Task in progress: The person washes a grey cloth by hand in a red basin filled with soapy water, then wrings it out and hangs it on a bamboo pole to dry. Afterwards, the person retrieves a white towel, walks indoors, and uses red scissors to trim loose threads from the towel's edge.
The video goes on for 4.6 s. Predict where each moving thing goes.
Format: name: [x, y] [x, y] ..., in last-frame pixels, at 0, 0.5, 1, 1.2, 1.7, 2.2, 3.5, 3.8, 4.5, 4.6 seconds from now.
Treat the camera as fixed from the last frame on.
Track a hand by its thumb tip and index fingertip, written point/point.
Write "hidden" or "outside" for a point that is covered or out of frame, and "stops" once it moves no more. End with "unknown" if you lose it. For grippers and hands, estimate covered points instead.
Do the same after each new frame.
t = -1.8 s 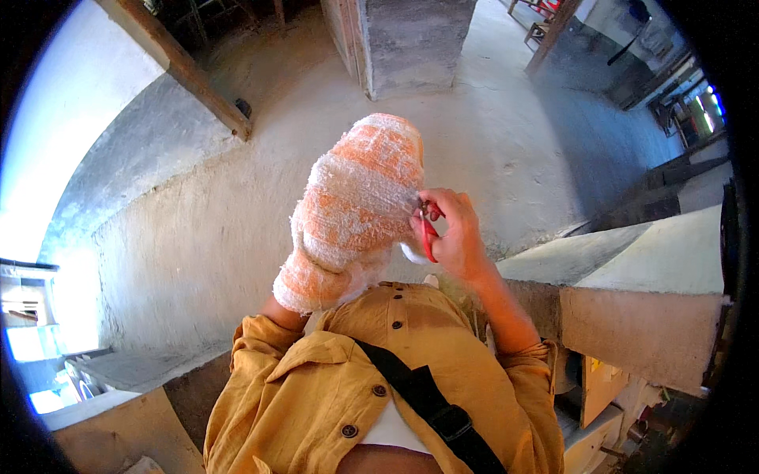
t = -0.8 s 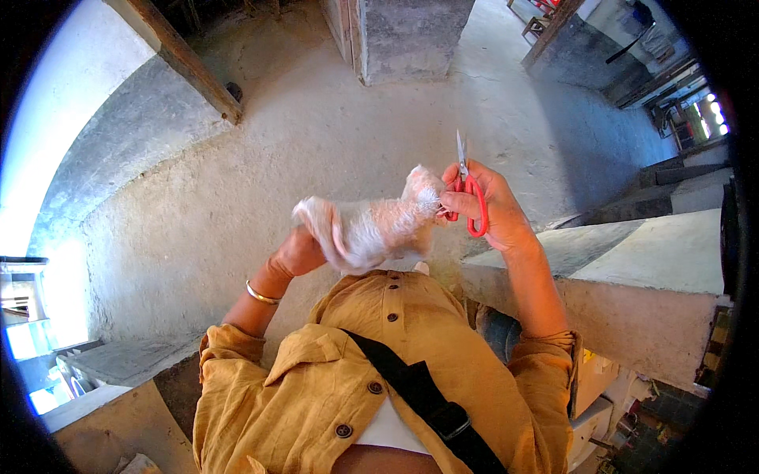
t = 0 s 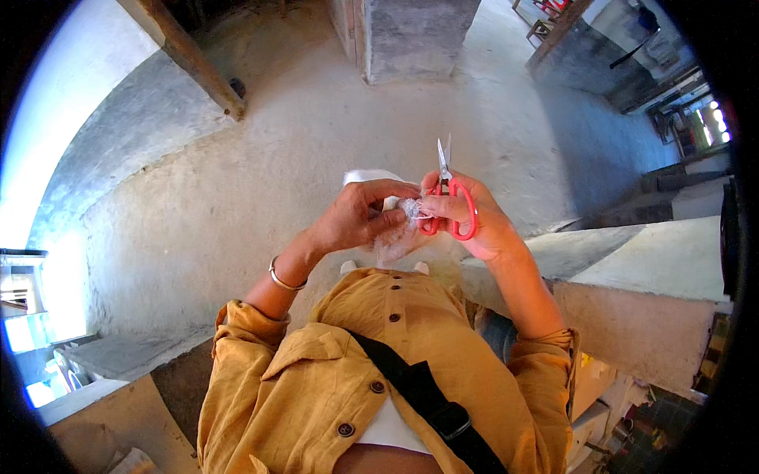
white and orange striped towel: [394, 228] [399, 238] [390, 249] [386, 262] [384, 237] [394, 250] [387, 279] [387, 280] [398, 240] [397, 232]
red-handled scissors: [448, 194] [466, 202] [449, 215] [452, 210] [444, 252] [443, 250] [447, 274] [447, 273] [451, 246] [458, 239]
left hand: [402, 222]/[412, 196] [407, 211]/[402, 204] [410, 225]/[409, 219] [409, 234]/[409, 230] [391, 186]/[392, 197] [409, 201]/[409, 212] [435, 230]/[434, 248] [439, 230]/[435, 248] [378, 168]/[389, 181] [366, 164]/[377, 176]
right hand: [433, 200]/[427, 187] [449, 207]/[445, 189] [442, 224]/[430, 194] [441, 219]/[431, 188] [438, 263]/[445, 234] [443, 259]/[445, 242] [430, 286]/[434, 280] [428, 282]/[427, 282] [426, 252]/[443, 221] [434, 246]/[450, 219]

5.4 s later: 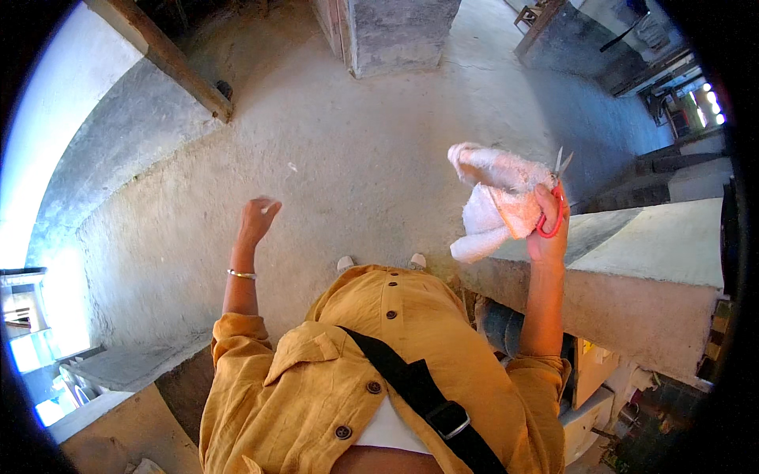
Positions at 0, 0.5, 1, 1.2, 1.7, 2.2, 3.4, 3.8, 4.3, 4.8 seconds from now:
white and orange striped towel: [498, 201] [452, 201] [414, 166] [395, 165] [407, 180] [401, 216] [411, 230] [408, 215] [395, 219] [400, 216]
red-handled scissors: [554, 196] [543, 191] [523, 199] [499, 204] [443, 189] [478, 182] [475, 187] [471, 188] [439, 239] [436, 241]
left hand: [276, 207]/[265, 187] [398, 175]/[399, 171] [373, 125]/[408, 137] [364, 120]/[400, 125] [394, 149]/[429, 152] [408, 182]/[415, 170] [426, 208]/[434, 181] [426, 192]/[428, 195] [403, 178]/[409, 186] [403, 178]/[410, 185]
right hand: [540, 188]/[536, 170] [528, 192]/[524, 167] [508, 195]/[515, 182] [483, 201]/[491, 188] [439, 182]/[448, 160] [449, 182]/[462, 154] [446, 189]/[461, 163] [442, 188]/[457, 163] [437, 234]/[415, 240] [444, 231]/[404, 237]

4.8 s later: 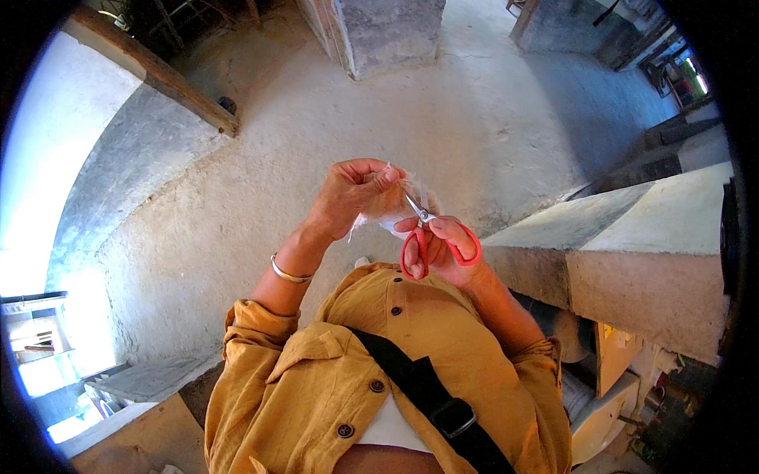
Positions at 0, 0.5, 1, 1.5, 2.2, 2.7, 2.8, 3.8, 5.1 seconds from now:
white and orange striped towel: [394, 210] [399, 214] [395, 208] [405, 199] [416, 196] [417, 196] [418, 197] [405, 178] [412, 215]
red-handled scissors: [431, 231] [428, 220] [436, 218] [429, 226] [431, 226] [417, 235] [417, 237] [427, 227] [463, 207]
left hand: [392, 172]/[401, 178] [402, 185]/[410, 189] [393, 180]/[399, 186] [388, 173]/[396, 180] [379, 182]/[385, 188] [384, 214]/[392, 221] [389, 223]/[394, 228] [361, 212]/[368, 216] [401, 198]/[400, 188]
right hand: [438, 221]/[399, 230] [435, 208]/[397, 220] [442, 214]/[407, 221] [432, 221]/[398, 228] [434, 225]/[404, 231] [421, 228]/[390, 245] [422, 226]/[391, 246] [413, 212]/[434, 198] [443, 229]/[437, 201]

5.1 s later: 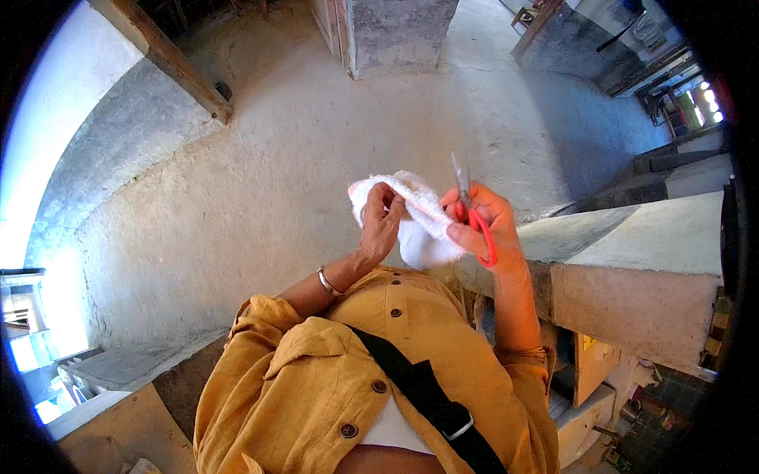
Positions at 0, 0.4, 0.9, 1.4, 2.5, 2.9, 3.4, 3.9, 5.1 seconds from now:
white and orange striped towel: [413, 216] [380, 206] [357, 182] [376, 188] [421, 200] [407, 225] [385, 217] [429, 174] [417, 184]
red-handled scissors: [470, 211] [397, 286] [432, 222] [439, 194] [474, 187] [464, 192] [455, 203] [426, 209] [440, 202]
left hand: [400, 198]/[399, 189] [392, 203]/[392, 187] [344, 171]/[340, 141] [367, 209]/[375, 187] [426, 202]/[430, 175] [419, 189]/[416, 186] [410, 159]/[412, 168] [408, 151]/[414, 160] [403, 155]/[413, 162]
right hand: [449, 230]/[446, 203] [380, 300]/[367, 282] [412, 229]/[414, 207] [420, 185]/[440, 160] [446, 197]/[454, 167] [440, 200]/[446, 173] [455, 202]/[432, 192] [437, 204]/[404, 209] [454, 189]/[419, 195]

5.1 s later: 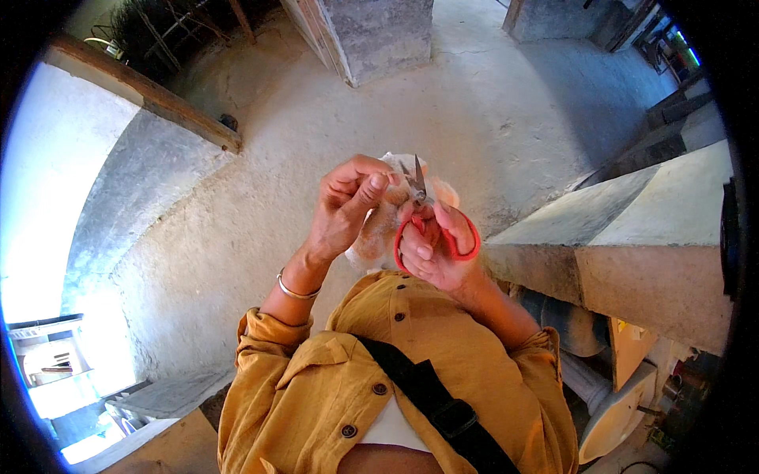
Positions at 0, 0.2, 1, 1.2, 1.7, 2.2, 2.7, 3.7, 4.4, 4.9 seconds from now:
white and orange striped towel: [397, 204] [394, 203] [398, 231] [408, 232] [417, 236] [401, 208] [405, 194] [420, 216] [407, 233] [415, 236]
red-handled scissors: [427, 217] [421, 215] [445, 207] [463, 197] [471, 200] [480, 227] [430, 227] [437, 222] [438, 217] [474, 217]
left hand: [377, 178]/[391, 182] [377, 180]/[393, 182] [374, 168]/[381, 173] [385, 167]/[391, 184] [398, 183]/[393, 201] [389, 176]/[391, 187] [397, 187]/[400, 193] [395, 191]/[404, 197] [387, 182]/[396, 190] [344, 166]/[357, 182]
right hand: [441, 200]/[403, 214] [437, 196]/[401, 212] [418, 221]/[426, 192] [434, 213]/[440, 184] [448, 213]/[451, 186] [458, 231]/[450, 214] [435, 223]/[409, 238] [447, 213]/[416, 230] [425, 222]/[438, 193] [443, 228]/[463, 197]

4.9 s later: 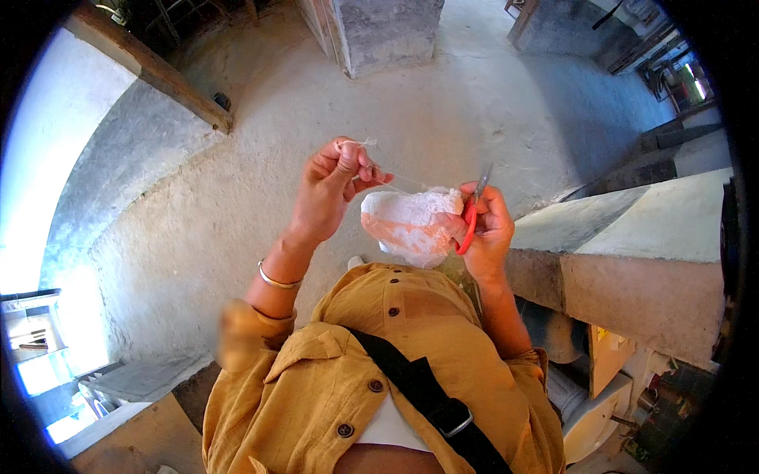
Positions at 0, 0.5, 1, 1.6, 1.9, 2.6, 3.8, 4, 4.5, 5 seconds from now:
white and orange striped towel: [412, 225] [408, 237] [418, 236] [415, 206] [421, 198] [418, 207] [430, 204] [432, 203] [413, 225] [427, 242]
red-handled scissors: [472, 211] [462, 226] [474, 221] [445, 241] [438, 225] [454, 219] [429, 235] [428, 233] [442, 226] [478, 227]
left hand: [350, 146]/[361, 163] [408, 201]/[408, 205] [406, 195]/[398, 214] [403, 181]/[400, 195] [403, 191]/[405, 199] [399, 191]/[401, 198] [403, 187]/[408, 202] [404, 188]/[409, 204] [400, 178]/[410, 194] [398, 206]/[406, 195]
right hand: [441, 219]/[463, 190] [434, 238]/[451, 206] [446, 230]/[465, 200] [449, 239]/[420, 248] [441, 215]/[417, 227] [464, 208]/[433, 218] [436, 228]/[412, 239] [435, 228]/[412, 240] [430, 223]/[447, 203] [448, 238]/[459, 213]

